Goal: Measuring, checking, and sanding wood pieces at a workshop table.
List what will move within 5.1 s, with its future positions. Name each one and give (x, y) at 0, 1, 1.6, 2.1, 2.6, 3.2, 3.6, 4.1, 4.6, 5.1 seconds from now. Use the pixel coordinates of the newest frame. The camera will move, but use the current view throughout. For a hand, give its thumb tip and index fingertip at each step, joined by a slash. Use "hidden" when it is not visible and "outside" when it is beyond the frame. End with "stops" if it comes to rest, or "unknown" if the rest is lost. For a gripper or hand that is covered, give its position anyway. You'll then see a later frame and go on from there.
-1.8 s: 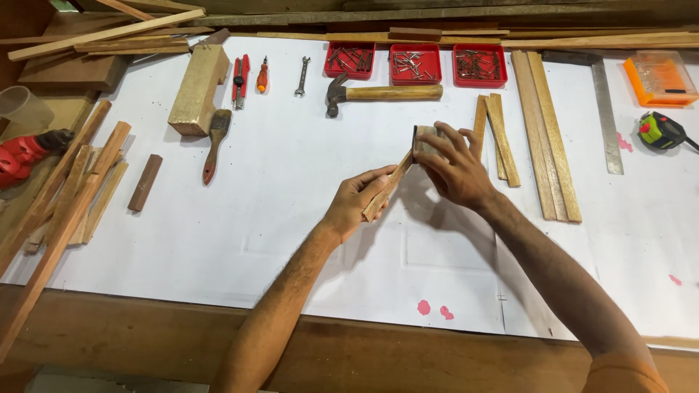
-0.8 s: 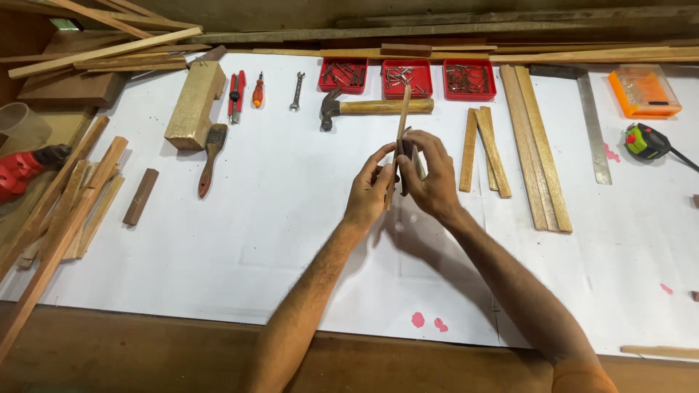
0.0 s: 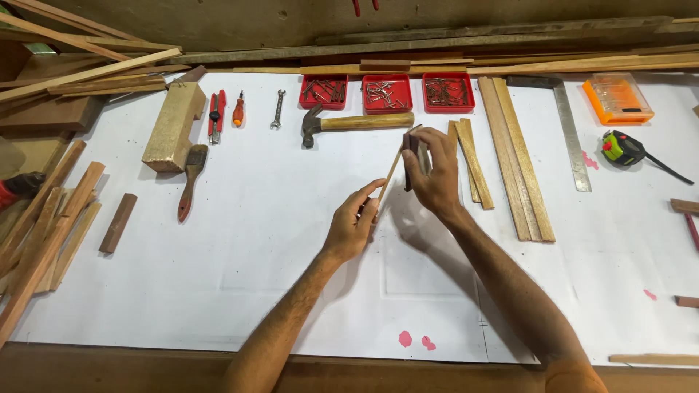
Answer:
thin wooden strip: (389, 178) (373, 183) (382, 190) (372, 186) (354, 173) (358, 197) (355, 184) (363, 191) (360, 195) (362, 190)
folded sandpaper: (414, 156) (383, 182) (412, 153) (409, 161) (356, 191) (386, 164) (359, 188) (400, 158) (381, 169) (400, 156)
left hand: (377, 201)/(384, 182) (370, 201)/(372, 185) (377, 215)/(375, 192) (359, 218)/(362, 189) (353, 211)/(341, 185) (347, 216)/(353, 199) (337, 209)/(344, 196) stops
right hand: (405, 153)/(414, 136) (379, 203)/(381, 183) (406, 167)/(413, 149) (402, 179)/(406, 160) (358, 212)/(355, 192) (381, 180)/(384, 162) (358, 213)/(354, 192) (392, 174)/(397, 156) (373, 189)/(377, 171) (393, 174)/(397, 156)

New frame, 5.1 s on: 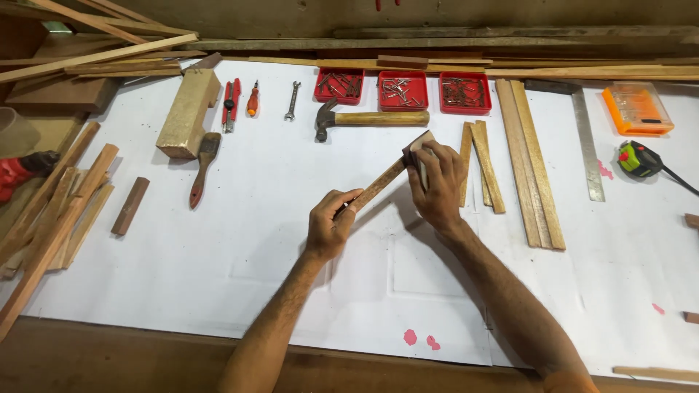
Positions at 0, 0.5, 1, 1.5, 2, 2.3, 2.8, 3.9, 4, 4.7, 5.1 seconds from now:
thin wooden strip: (378, 184) (374, 185) (367, 185) (364, 188) (376, 180) (375, 182) (373, 177) (366, 168) (358, 165) stops
folded sandpaper: (418, 152) (413, 151) (385, 171) (400, 157) (438, 141) (409, 152) (370, 192) (381, 192) (378, 196) stops
left hand: (351, 207)/(359, 192) (350, 206)/(357, 191) (346, 204)/(354, 189) (346, 204)/(354, 188) (348, 202)/(355, 189) (349, 199)/(365, 191) (348, 200)/(367, 186) (368, 203)/(368, 179) (361, 198)/(359, 174) stops
right hand: (410, 170)/(416, 152) (406, 169)/(411, 152) (382, 193)/(380, 177) (394, 180)/(396, 162) (430, 155)/(440, 135) (405, 172)/(407, 149) (375, 218)/(366, 195) (379, 208)/(379, 186) (374, 215)/(375, 194) stops

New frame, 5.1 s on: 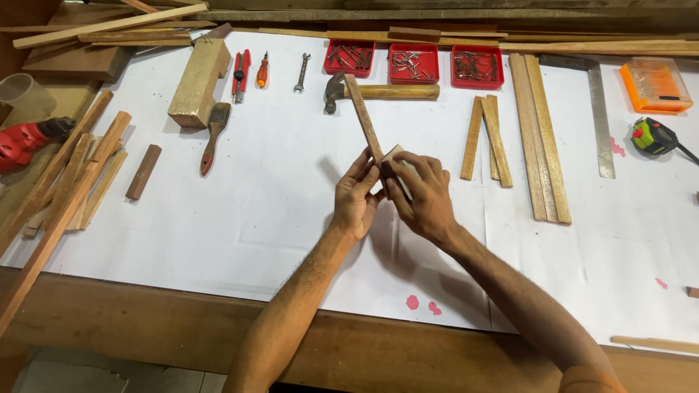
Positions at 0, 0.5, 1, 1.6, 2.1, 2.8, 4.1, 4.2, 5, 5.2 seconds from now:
thin wooden strip: (370, 136) (358, 135) (396, 161) (376, 180) (390, 185) (378, 181) (359, 189) (358, 189) (355, 195) (355, 195)
folded sandpaper: (393, 166) (398, 184) (405, 151) (396, 173) (408, 144) (400, 123) (392, 139) (394, 138) (395, 144) (376, 172)
left hand: (375, 168)/(376, 147) (366, 161)/(354, 134) (400, 191)/(391, 151) (375, 165)/(385, 144) (388, 168)/(400, 147) (378, 160)/(390, 143) (348, 155)/(378, 156) (349, 156)/(378, 160) (337, 155)/(378, 162) (340, 159)/(378, 177)
right hand: (390, 184)/(389, 164) (394, 202)/(390, 181) (401, 165)/(399, 147) (394, 189)/(392, 172) (400, 156)/(405, 136) (394, 138)/(396, 119) (388, 162)/(384, 144) (392, 159)/(389, 141) (391, 169)/(383, 152) (384, 198)/(366, 186)

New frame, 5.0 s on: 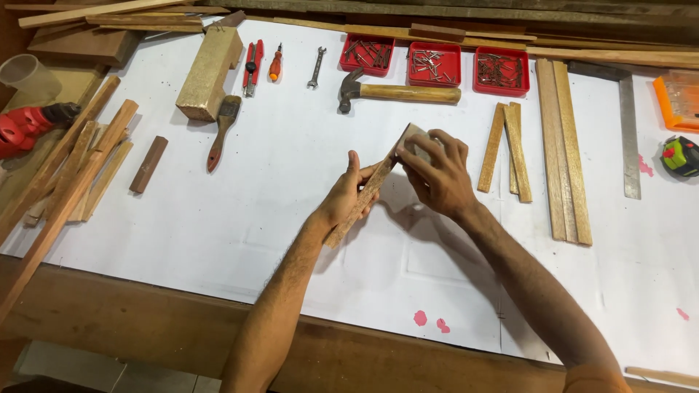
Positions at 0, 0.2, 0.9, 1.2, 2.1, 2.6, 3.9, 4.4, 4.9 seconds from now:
thin wooden strip: (365, 195) (365, 195) (360, 205) (354, 205) (358, 205) (346, 197) (386, 193) (376, 192) (374, 190)
folded sandpaper: (411, 143) (389, 172) (379, 187) (413, 170) (403, 178) (426, 135) (410, 144) (403, 148) (404, 145)
left hand: (349, 153)/(391, 161) (351, 156)/(390, 177) (356, 171)/(377, 197) (348, 171)/(384, 180) (366, 184)/(376, 214) (352, 165)/(374, 171) (388, 169)/(398, 147) (379, 164)/(396, 149) (377, 163)/(392, 148)
right hand: (404, 169)/(397, 151) (395, 199)/(378, 186) (398, 212)/(379, 211) (424, 184)/(398, 189) (412, 196)/(394, 198) (423, 162)/(415, 144) (405, 151)/(408, 137) (396, 163)/(398, 143) (395, 159)/(399, 145)

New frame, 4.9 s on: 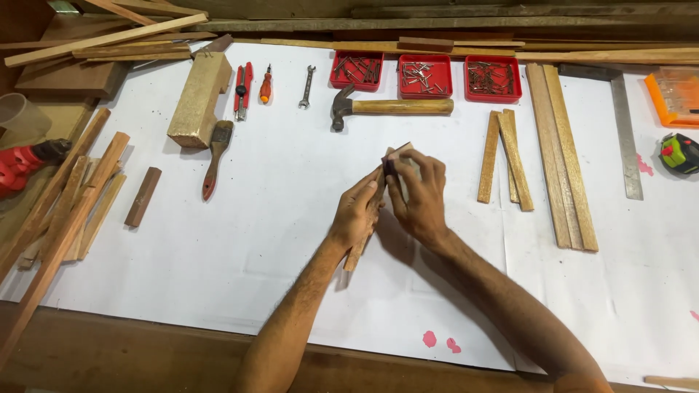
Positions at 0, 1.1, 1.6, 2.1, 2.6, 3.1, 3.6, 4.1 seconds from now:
thin wooden strip: (370, 211) (368, 207) (367, 201) (354, 182) (324, 170) (342, 179) (324, 171) (332, 173)
folded sandpaper: (398, 164) (396, 154) (384, 143) (360, 169) (344, 179) (350, 171) (341, 187) (338, 165)
left hand: (371, 184)/(386, 167) (369, 178)/(386, 162) (360, 174)/(370, 150) (339, 166)/(348, 145) (298, 153)/(305, 129) (323, 161)/(331, 142) (303, 154)/(304, 134) (313, 156)/(322, 138)
right hand: (390, 179)/(392, 165) (389, 168)/(392, 154) (377, 152)/(380, 137) (353, 184)/(351, 169) (341, 193)/(337, 176) (344, 181)/(342, 169) (336, 202)/(333, 187) (334, 177)/(332, 162)

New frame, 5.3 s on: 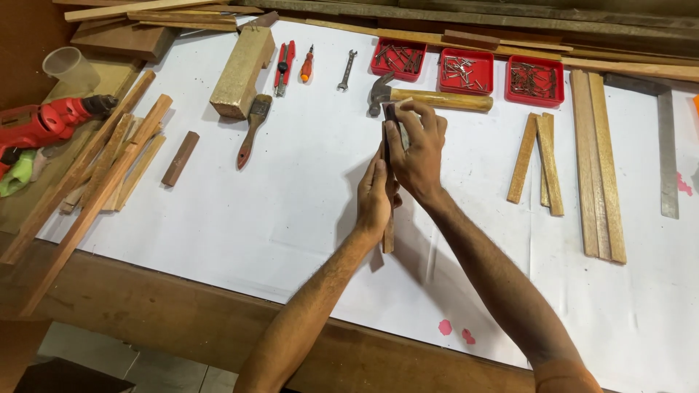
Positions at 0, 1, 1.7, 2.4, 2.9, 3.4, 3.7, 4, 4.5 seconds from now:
thin wooden strip: (388, 189) (391, 192) (386, 174) (376, 167) (404, 186) (361, 156) (367, 158) (386, 171) (398, 182)
folded sandpaper: (396, 121) (399, 129) (394, 149) (387, 157) (394, 125) (396, 178) (395, 170) (390, 144) (392, 126)
left hand: (379, 163)/(388, 146) (382, 165)/(395, 154) (378, 158)/(372, 146) (367, 153)/(359, 143) (399, 168)/(395, 159) (350, 144)/(342, 133) (357, 146)/(351, 135) (374, 156)/(375, 143) (388, 165)/(389, 151)
right hand: (390, 125)/(392, 114) (393, 130)/(395, 122) (390, 153)/(387, 141) (385, 173)/(385, 159) (390, 134)/(390, 121) (393, 196)/(391, 181) (390, 187)/(388, 170) (387, 162)/(384, 145) (386, 140)/(386, 126)

